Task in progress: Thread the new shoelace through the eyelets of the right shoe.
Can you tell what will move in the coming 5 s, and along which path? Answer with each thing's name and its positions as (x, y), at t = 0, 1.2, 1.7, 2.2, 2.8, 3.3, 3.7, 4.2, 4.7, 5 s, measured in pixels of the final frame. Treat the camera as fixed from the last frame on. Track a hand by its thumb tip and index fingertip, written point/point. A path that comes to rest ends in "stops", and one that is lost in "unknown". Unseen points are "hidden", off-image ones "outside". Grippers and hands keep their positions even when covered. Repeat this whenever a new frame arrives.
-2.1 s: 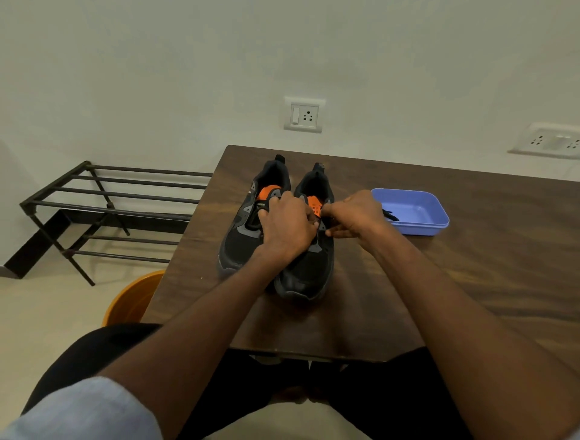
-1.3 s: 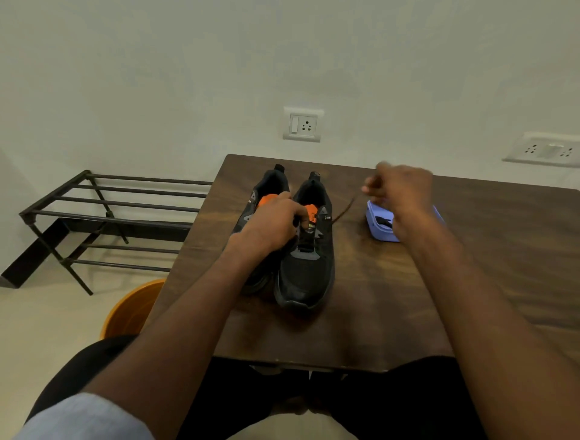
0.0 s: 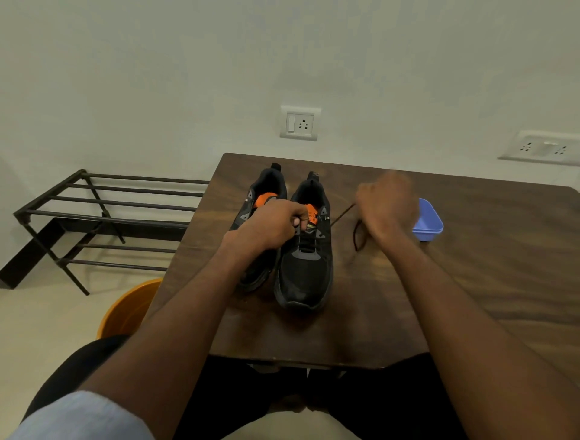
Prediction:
black shoelace: (344, 213) (320, 234) (332, 206) (324, 216) (310, 233) (308, 233) (308, 232) (307, 234) (299, 230) (308, 231)
left hand: (290, 221)/(302, 228) (306, 191)/(303, 187) (296, 189)/(303, 186) (304, 200)/(305, 200) (307, 226)/(293, 223) (299, 224)/(292, 227) (297, 222)/(294, 227) (297, 227)/(298, 225) (280, 176)/(280, 177) (298, 213)/(296, 217)
right hand: (374, 191)/(375, 200) (313, 217)/(307, 211) (379, 201)/(375, 208) (330, 215)/(325, 210) (315, 220)/(311, 224) (308, 221)/(316, 226) (306, 220)/(306, 223) (304, 229)/(303, 233) (316, 253)/(311, 217) (314, 254)/(312, 213)

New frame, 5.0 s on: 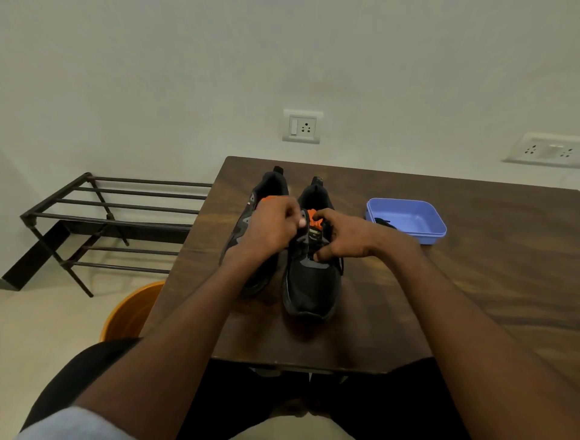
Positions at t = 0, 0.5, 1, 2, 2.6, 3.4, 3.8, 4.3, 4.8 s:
black shoelace: (310, 234) (308, 234) (297, 229) (320, 220) (316, 233) (321, 223) (314, 239) stops
left hand: (300, 216)/(298, 220) (296, 217)/(298, 220) (287, 196)/(289, 196) (291, 185)/(287, 185) (323, 212)/(321, 200) (303, 234)/(294, 234) (314, 224)/(313, 228) (310, 216)/(316, 221) (315, 222)/(317, 232)
right hand: (316, 257)/(314, 216) (316, 258)/(314, 217) (303, 244)/(304, 220) (343, 180)/(352, 176) (331, 208)/(328, 206) (349, 200)/(346, 203) (336, 208)/(335, 207) (321, 220)/(328, 217) (330, 219)/(333, 217)

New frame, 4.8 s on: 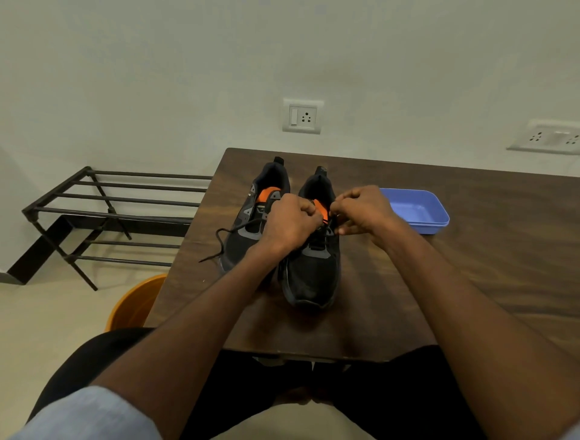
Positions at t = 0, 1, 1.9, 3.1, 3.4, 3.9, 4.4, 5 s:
black shoelace: (318, 232) (321, 235) (340, 203) (342, 217) (321, 228) (322, 227) (325, 195) (323, 216)
left hand: (317, 213)/(318, 222) (317, 217)/(318, 215) (298, 208)/(317, 202) (298, 210)/(317, 205) (304, 219)/(298, 209) (303, 199)/(297, 208) (301, 172)/(311, 180) (303, 183)/(304, 186)
right hand: (331, 209)/(334, 208) (330, 227)/(335, 227) (364, 178)/(359, 185) (351, 211)/(356, 209) (330, 225)/(336, 228) (332, 216)/(328, 217) (368, 178)/(367, 177) (344, 200)/(345, 195)

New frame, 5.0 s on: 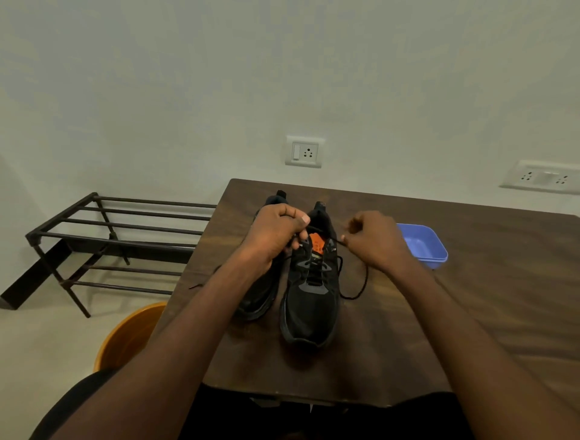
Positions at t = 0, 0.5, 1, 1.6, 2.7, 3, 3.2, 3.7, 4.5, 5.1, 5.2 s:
black shoelace: (324, 250) (319, 253) (316, 256) (315, 261) (314, 262) (307, 259) (313, 262) (312, 262) (290, 252) (312, 258) (320, 240)
left hand: (305, 219)/(306, 221) (308, 218)/(308, 223) (299, 250)/(314, 234) (301, 247)/(308, 233) (303, 240)/(302, 246) (304, 219)/(295, 219) (302, 246)/(300, 250) (304, 247)/(303, 250) (284, 222)/(285, 223) (275, 238)/(266, 240) (293, 220)/(286, 229)
right hand: (344, 235)/(346, 230) (316, 231)/(311, 231) (325, 245)/(317, 247) (318, 250)/(311, 253) (313, 264)/(318, 240) (315, 268)/(319, 239) (315, 269)/(321, 241) (315, 269)/(321, 243) (292, 264)/(295, 260) (326, 214)/(326, 205) (341, 199)/(339, 195)

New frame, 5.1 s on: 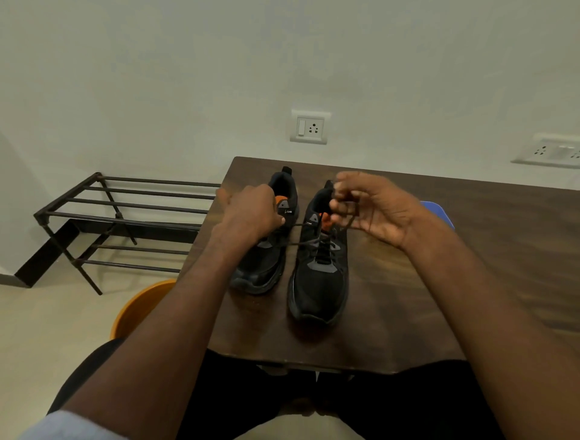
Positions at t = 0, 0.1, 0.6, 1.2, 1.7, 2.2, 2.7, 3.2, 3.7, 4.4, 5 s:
black shoelace: (319, 232) (327, 215) (328, 223) (327, 233) (324, 236) (325, 238) (325, 238) (324, 239) (325, 239) (324, 245) (327, 247)
left hand: (282, 214)/(273, 216) (299, 195)/(293, 204) (307, 220)/(306, 218) (325, 211)/(325, 211) (323, 212)/(326, 216) (324, 217)/(328, 214) (323, 217)/(327, 214) (321, 218)/(326, 216) (324, 221)/(328, 223) (324, 225)/(330, 226) (328, 230)/(331, 228)
right hand: (334, 187)/(333, 178) (349, 171)/(348, 167) (360, 204)/(353, 205) (339, 207)/(336, 205) (350, 222)/(330, 211) (340, 228)/(331, 221) (340, 231)/(331, 223) (340, 231)/(331, 223) (343, 228)/(332, 226) stops

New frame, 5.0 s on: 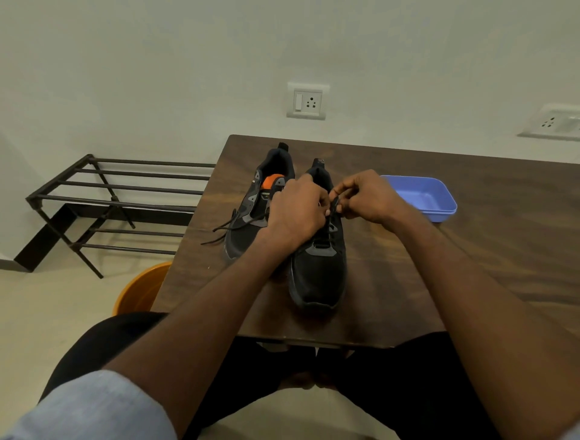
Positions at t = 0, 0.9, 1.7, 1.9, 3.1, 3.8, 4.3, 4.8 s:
black shoelace: (325, 225) (340, 206) (326, 218) (338, 203) (334, 221) (323, 207) (325, 212) (323, 206)
left hand: (326, 207)/(329, 205) (317, 195)/(312, 213) (301, 193)/(317, 197) (301, 192)/(317, 198) (313, 204)/(305, 210) (308, 145)/(319, 183) (314, 173)/(315, 179) (313, 168)/(311, 174)
right hand: (344, 205)/(331, 203) (388, 168)/(396, 182) (337, 217)/(339, 218) (370, 182)/(368, 191) (339, 214)/(340, 216) (325, 174)/(318, 165) (353, 185)/(345, 177) (320, 181)/(318, 179)

